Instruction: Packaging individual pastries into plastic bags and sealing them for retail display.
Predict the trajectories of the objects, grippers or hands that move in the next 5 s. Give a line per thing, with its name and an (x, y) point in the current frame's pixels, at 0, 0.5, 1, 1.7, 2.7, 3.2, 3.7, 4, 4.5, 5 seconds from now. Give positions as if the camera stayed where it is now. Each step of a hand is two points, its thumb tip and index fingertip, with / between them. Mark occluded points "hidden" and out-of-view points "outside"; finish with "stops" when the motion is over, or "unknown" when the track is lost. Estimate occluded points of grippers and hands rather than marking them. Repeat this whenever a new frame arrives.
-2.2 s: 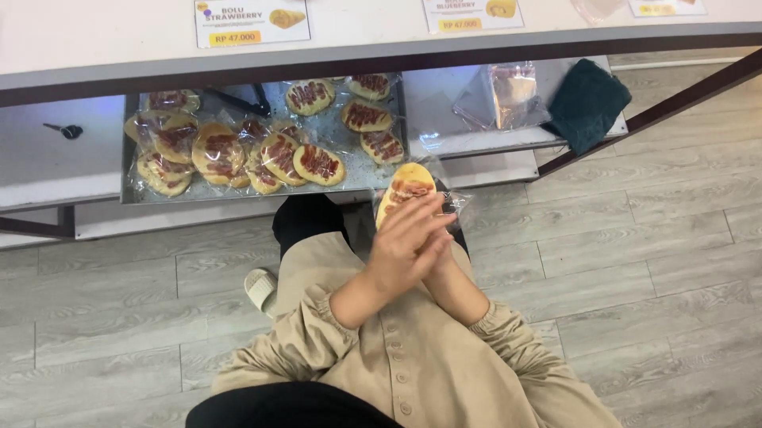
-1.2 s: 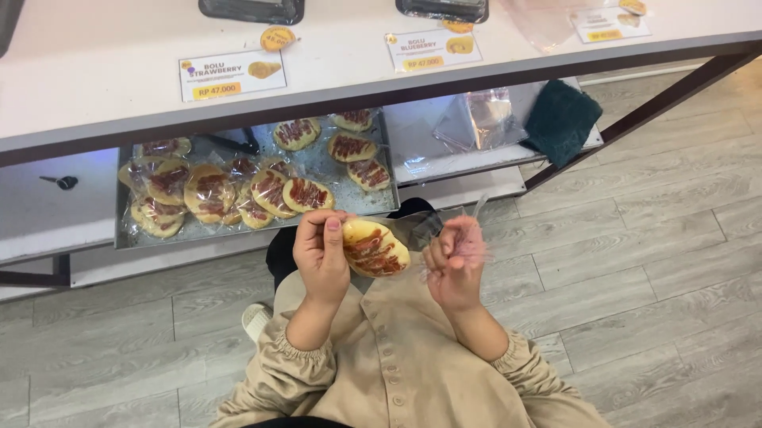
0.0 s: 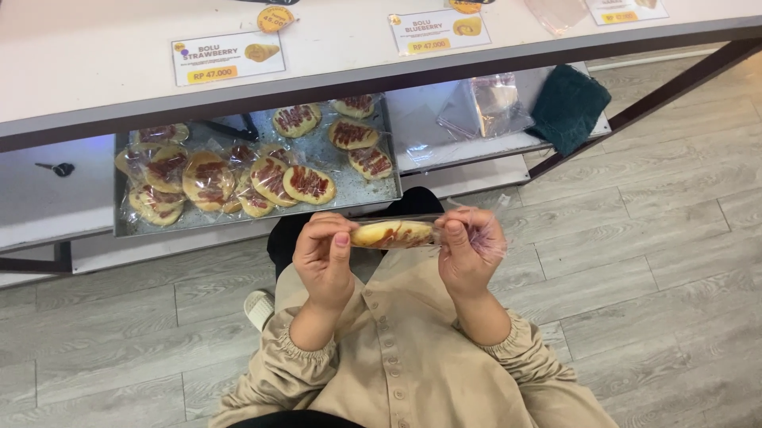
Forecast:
bagged oval pastry with red topping: (393, 234) (372, 266) (339, 269) (365, 238) (325, 162) (323, 166) stops
bagged oval pastry with red topping: (354, 134) (354, 134) (354, 134) (354, 134) (354, 134) (338, 142) (412, 219) (408, 226) (412, 228) (435, 246)
bunch of thin pinkish plastic strips: (486, 240) (466, 258) (443, 279) (442, 262) (435, 203) (441, 202) (463, 224) (479, 220) (430, 245) (530, 201)
left hand: (345, 229)/(348, 229) (323, 250)/(307, 247) (286, 267)/(305, 250) (329, 242)/(328, 237) (332, 176)/(320, 153) (352, 145)/(349, 143) (380, 189)/(376, 177) (377, 200)/(379, 194) (409, 227)/(412, 215) (411, 239)/(415, 231)
right hand: (454, 219)/(453, 217) (456, 241)/(459, 248) (429, 280)/(403, 235) (407, 226)/(405, 225) (439, 192)/(429, 213) (440, 195)/(434, 216) (434, 221)/(434, 205) (485, 223)/(453, 207) (415, 214)/(415, 213) (508, 191)/(512, 198)

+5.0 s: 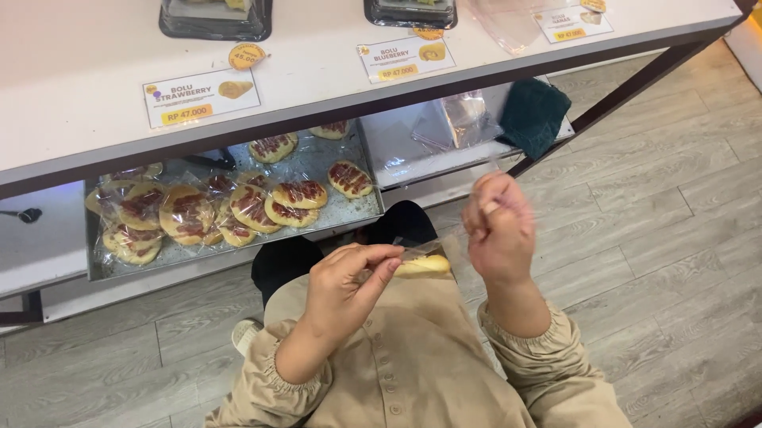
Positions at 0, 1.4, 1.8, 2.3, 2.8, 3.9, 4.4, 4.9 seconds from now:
bagged oval pastry with red topping: (420, 263) (397, 278) (377, 257) (377, 257) (373, 254) (366, 269) (384, 285) (392, 256)
bunch of thin pinkish plastic strips: (506, 212) hidden (461, 245) (465, 245) (463, 239) (421, 300) (418, 296) (463, 301)
left hand: (397, 258)/(400, 250) (384, 235)/(384, 236) (333, 226)/(342, 230) (323, 242)/(330, 240) (315, 247)/(322, 246) (369, 277)/(358, 274) (388, 285)/(370, 288) (319, 266)/(310, 210)
right hand: (485, 204)/(489, 209) (425, 236)/(372, 247) (486, 263)/(431, 235) (412, 237)/(427, 221) (418, 231)/(426, 228) (391, 287)/(393, 281) (389, 297)/(389, 278) (415, 287)/(428, 281)

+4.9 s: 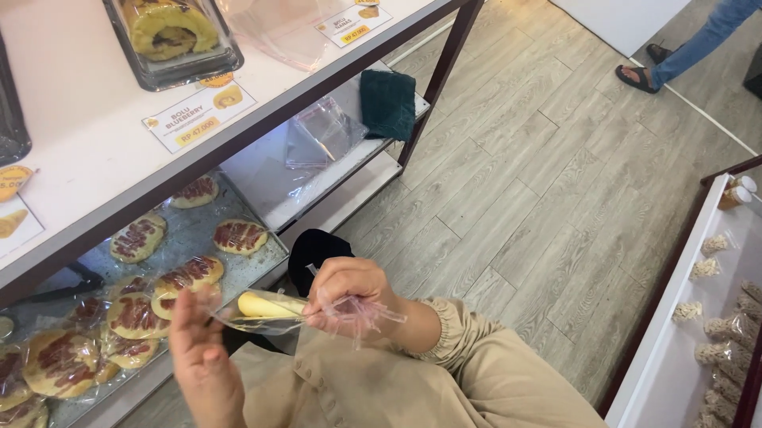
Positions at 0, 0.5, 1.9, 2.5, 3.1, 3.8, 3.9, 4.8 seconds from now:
bagged oval pastry with red topping: (272, 307) (287, 320) (315, 292) (299, 294) (301, 294) (291, 294) (296, 300) (183, 248)
bunch of thin pinkish plastic strips: (360, 314) (373, 294) (401, 254) (396, 270) (372, 280) (335, 269) (335, 268) (329, 254)
left hand: (210, 350)/(187, 293) (234, 331)/(236, 323) (251, 301)/(252, 298) (247, 317)/(228, 334) (255, 313)/(246, 301) (250, 309)/(248, 308) (247, 314)/(246, 314) (177, 280)/(136, 288)
right hand: (307, 324)/(319, 313) (324, 300)/(333, 296) (353, 253)/(369, 247) (343, 255)/(339, 264) (328, 267)/(324, 258) (343, 255)/(332, 257) (344, 260)/(327, 261) (327, 249)/(339, 269)

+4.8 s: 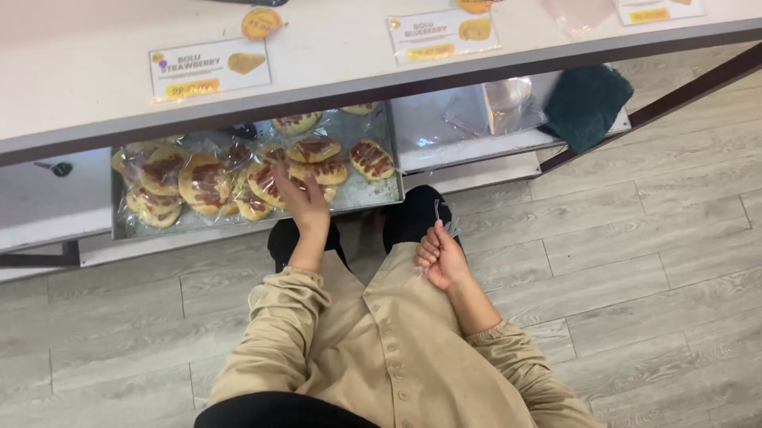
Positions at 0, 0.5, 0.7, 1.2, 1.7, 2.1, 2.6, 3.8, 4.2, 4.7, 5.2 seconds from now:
bagged oval pastry with red topping: (371, 159) (371, 159) (370, 161) (394, 219) (419, 249) (444, 253) (454, 250) (432, 252) (443, 261) (433, 258) (432, 260)
bunch of thin pinkish plastic strips: (437, 226) (444, 229) (443, 229) (437, 226) (457, 246) (492, 236) (541, 246) (520, 270) (516, 320) (454, 268) (525, 208)
left hand: (308, 173)/(277, 162) (375, 182)/(379, 167) (372, 183)/(369, 175) (362, 189)/(360, 188) (378, 209)/(379, 207) (399, 211)/(399, 209) (413, 211)/(410, 209) (391, 228)/(391, 225) (425, 225)/(424, 222) (421, 239)/(433, 225) (413, 234)/(414, 223)
right hand: (437, 220)/(438, 246) (426, 226)/(433, 239) (423, 226)/(434, 241) (426, 228)/(416, 229) (434, 263)/(428, 244) (465, 246)/(466, 227) (501, 234)/(498, 227) (496, 258)/(492, 258) (483, 265)/(490, 260) (442, 223)/(443, 224) (529, 198)/(524, 201)

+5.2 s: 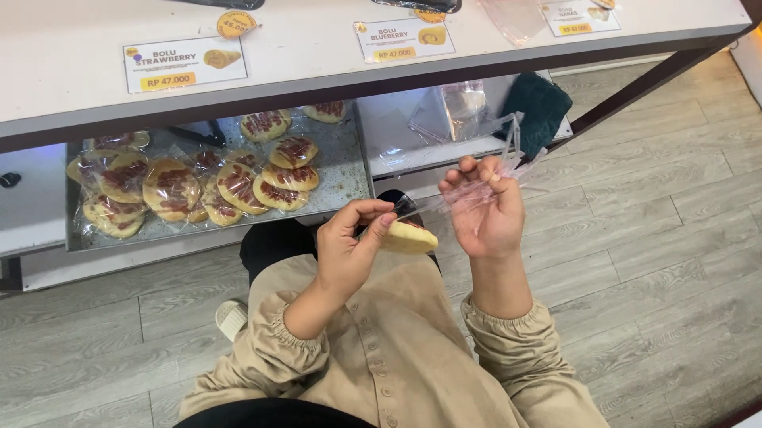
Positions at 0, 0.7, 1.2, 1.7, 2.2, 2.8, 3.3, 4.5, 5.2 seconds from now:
bagged oval pastry with red topping: (406, 237) (402, 217) (408, 233) (401, 223) (403, 222) (396, 225) (379, 245) (345, 195) (335, 169)
bunch of thin pinkish plastic strips: (486, 188) hidden hidden (493, 226) (498, 226) (508, 238) (488, 256) (412, 219) (405, 216)
left hand: (388, 215)/(389, 204) (458, 258)/(458, 232) (413, 190)/(412, 191) (377, 187)/(384, 186) (368, 203)/(370, 196) (363, 207)/(355, 190) (340, 244)/(342, 230) (319, 185)/(318, 187) (323, 112)/(315, 110)
right hand: (488, 179)/(484, 182) (435, 224)/(394, 188) (443, 210)/(392, 204) (463, 216)/(463, 195) (474, 206)/(476, 209) (478, 203)/(496, 217) (443, 227)/(434, 220) (403, 212)/(401, 234) (391, 214)/(393, 236)

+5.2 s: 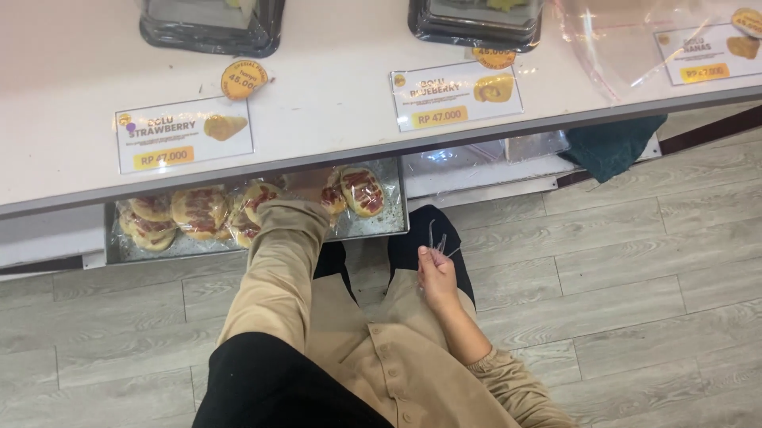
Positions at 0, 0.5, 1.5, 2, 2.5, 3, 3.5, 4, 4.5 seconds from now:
bagged oval pastry with red topping: hidden hidden (402, 298) (408, 323) (407, 325) (400, 314) (402, 315) (391, 307) (421, 287)
bunch of thin pinkish plastic strips: (437, 250) (429, 243) (463, 317) (512, 332) outside (418, 331) (486, 266) (556, 243) hidden
left hand: (352, 134)/(344, 130) (356, 168)/(360, 163) (375, 293)/(378, 288) (375, 309)/(377, 302) (380, 306)/(390, 283) (392, 311)/(407, 297) (392, 309)/(405, 289) (374, 302)/(380, 288) (417, 320)/(422, 307)
right hand: (421, 246)/(421, 270) (413, 245)/(408, 242) (436, 314)/(440, 283) (478, 307)/(485, 307) (394, 385)/(420, 349) (409, 307)/(413, 300) (473, 258)/(470, 264) (539, 237)/(542, 243) (406, 265)/(392, 273)

